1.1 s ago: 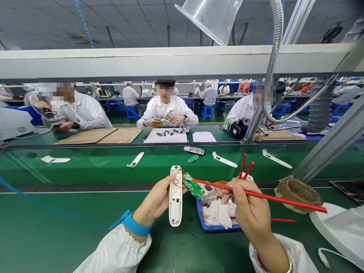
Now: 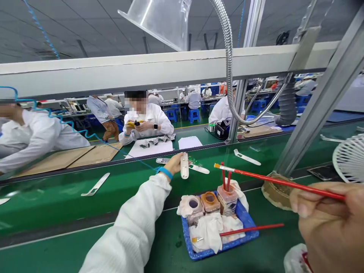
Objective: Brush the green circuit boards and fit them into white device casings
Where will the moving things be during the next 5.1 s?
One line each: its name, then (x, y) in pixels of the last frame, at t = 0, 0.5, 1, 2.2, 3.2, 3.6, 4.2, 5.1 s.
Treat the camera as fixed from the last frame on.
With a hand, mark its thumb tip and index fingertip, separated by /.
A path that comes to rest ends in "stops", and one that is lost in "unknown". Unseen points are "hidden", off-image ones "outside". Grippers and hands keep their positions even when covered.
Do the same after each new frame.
red-handled paintbrush: hidden hidden (263, 206) hidden (220, 222) (226, 239) stops
white casing with green circuit board: (184, 165) (194, 162) stops
white casing with green circuit board: (164, 161) (157, 165) (122, 202) (106, 263) (140, 240) (159, 265) (166, 237) (167, 267)
left hand: (186, 152)/(188, 154) (159, 159)/(158, 159) (139, 185)/(142, 177) (144, 213)/(150, 203) (149, 220)/(150, 212) (172, 238)/(168, 204) (165, 229)/(184, 218) (186, 242)/(189, 209)

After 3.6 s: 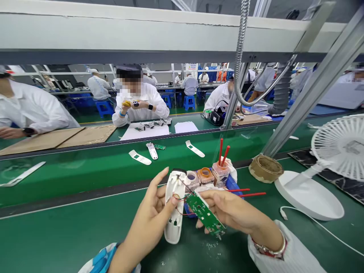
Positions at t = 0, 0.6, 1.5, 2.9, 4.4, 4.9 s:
white casing with green circuit board: (175, 206) (177, 190) (182, 210) (187, 206) (187, 207) (183, 208)
left hand: (176, 198)/(171, 174) (169, 193)/(186, 184) (187, 203)/(190, 178) (182, 192)/(176, 172) (183, 186)/(178, 171) (187, 192)/(177, 178)
right hand: (211, 195)/(195, 199) (188, 223)/(184, 196) (190, 191)/(190, 190) (183, 197)/(199, 201) (185, 194)/(196, 194) (182, 200)/(192, 202)

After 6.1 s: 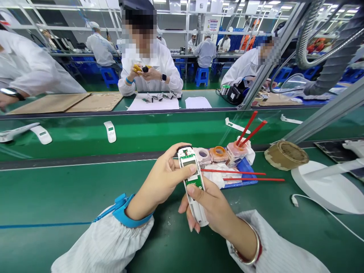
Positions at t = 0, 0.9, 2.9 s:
red-handled paintbrush: (229, 171) (229, 171) (245, 175)
white casing with green circuit board: (193, 186) (165, 152) (166, 126)
left hand: (198, 166)/(193, 147) (168, 136)/(155, 125) (161, 122)/(161, 128)
right hand: (187, 183)/(181, 182) (207, 187)/(205, 172) (235, 168)/(229, 174)

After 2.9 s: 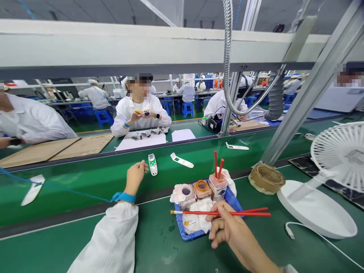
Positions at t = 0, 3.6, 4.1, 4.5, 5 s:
red-handled paintbrush: (222, 213) hidden hidden hidden (235, 235)
left hand: (146, 161)/(147, 167) (145, 226)/(135, 242) (147, 213)/(148, 226) (148, 215)/(142, 236) (149, 220)/(153, 212)

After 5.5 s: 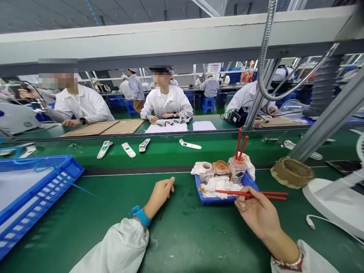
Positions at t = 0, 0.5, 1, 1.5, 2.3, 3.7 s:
red-handled paintbrush: (245, 194) (269, 155) (234, 157) (261, 178) (264, 185) (261, 209)
left hand: (174, 177)/(172, 192) (175, 176)/(174, 190) (176, 177)/(174, 190) (176, 178)/(174, 191) (176, 178)/(174, 191) (175, 180)/(176, 180)
right hand: (250, 188)/(244, 192) (233, 153)/(237, 162) (214, 155)/(222, 163) (228, 168)/(238, 181) (228, 169)/(241, 186) (231, 185)/(246, 202)

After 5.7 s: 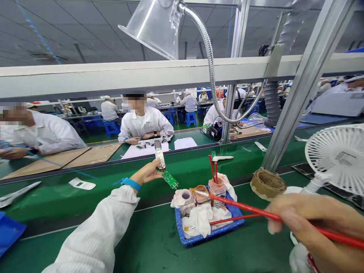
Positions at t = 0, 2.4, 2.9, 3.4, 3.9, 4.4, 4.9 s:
red-handled paintbrush: hidden hidden hidden (307, 192) (333, 219) (303, 244) (285, 246)
white casing with green circuit board: (160, 155) (172, 151) (206, 150) (206, 150) (206, 150) hidden hidden
white casing with green circuit board: (223, 158) (223, 158) (187, 167) (150, 177) (124, 196) (144, 233) (146, 242)
left hand: (162, 160)/(166, 163) (184, 144)/(186, 144) unknown

